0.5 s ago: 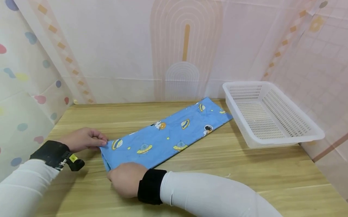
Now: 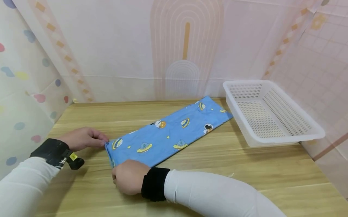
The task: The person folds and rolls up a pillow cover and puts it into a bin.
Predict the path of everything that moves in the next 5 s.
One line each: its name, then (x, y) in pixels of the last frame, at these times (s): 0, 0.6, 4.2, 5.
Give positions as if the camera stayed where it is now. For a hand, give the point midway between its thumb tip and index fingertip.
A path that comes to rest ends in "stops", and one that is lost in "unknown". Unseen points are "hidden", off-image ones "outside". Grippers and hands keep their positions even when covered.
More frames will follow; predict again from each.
left hand: (101, 143) (103, 143) (109, 141) (112, 141)
right hand: (107, 183) (109, 179) (121, 175) (124, 166)

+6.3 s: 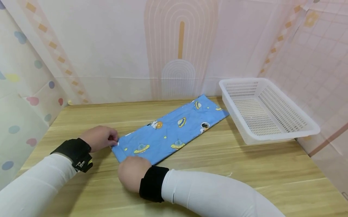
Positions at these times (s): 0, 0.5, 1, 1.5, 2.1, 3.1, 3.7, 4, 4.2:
left hand: (110, 144) (107, 146) (107, 147) (108, 145) (112, 140) (116, 138) (114, 143) stops
right hand: (120, 177) (118, 175) (119, 174) (125, 171) (126, 164) (129, 169) stops

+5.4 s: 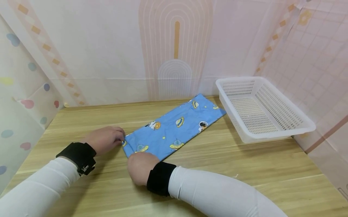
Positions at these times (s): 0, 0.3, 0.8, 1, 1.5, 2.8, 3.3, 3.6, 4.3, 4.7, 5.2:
left hand: (116, 143) (117, 141) (120, 139) (121, 139) (122, 138) (122, 142) (123, 142) (123, 142) (125, 141) stops
right hand: (130, 171) (131, 168) (132, 161) (131, 160) (134, 163) (138, 169) (138, 168) (138, 167) (143, 166) (143, 164) (144, 162)

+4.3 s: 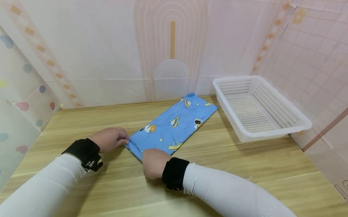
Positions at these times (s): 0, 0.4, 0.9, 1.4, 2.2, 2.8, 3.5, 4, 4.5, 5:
right hand: (141, 168) (140, 166) (141, 164) (143, 166) (144, 166) (145, 165) (150, 162) (151, 158) (153, 159) (154, 161)

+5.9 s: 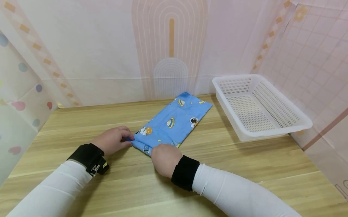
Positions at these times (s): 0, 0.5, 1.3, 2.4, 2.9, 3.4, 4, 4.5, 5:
left hand: (126, 142) (126, 141) (127, 141) (128, 145) (131, 156) (140, 166) (150, 163) (151, 157) (152, 154)
right hand: (152, 160) (153, 160) (156, 159) (157, 158) (161, 162) (175, 156) (185, 157) (186, 155) (185, 152)

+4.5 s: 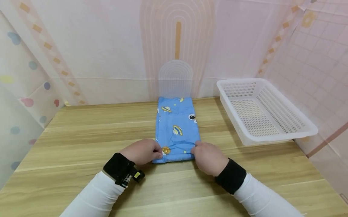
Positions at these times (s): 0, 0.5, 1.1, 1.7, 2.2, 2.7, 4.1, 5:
left hand: (154, 157) (154, 154) (160, 158) (161, 159) (160, 157) (161, 154) (162, 153) (161, 150)
right hand: (188, 156) (187, 154) (190, 151) (189, 155) (187, 153) (187, 152) (188, 154) (186, 149)

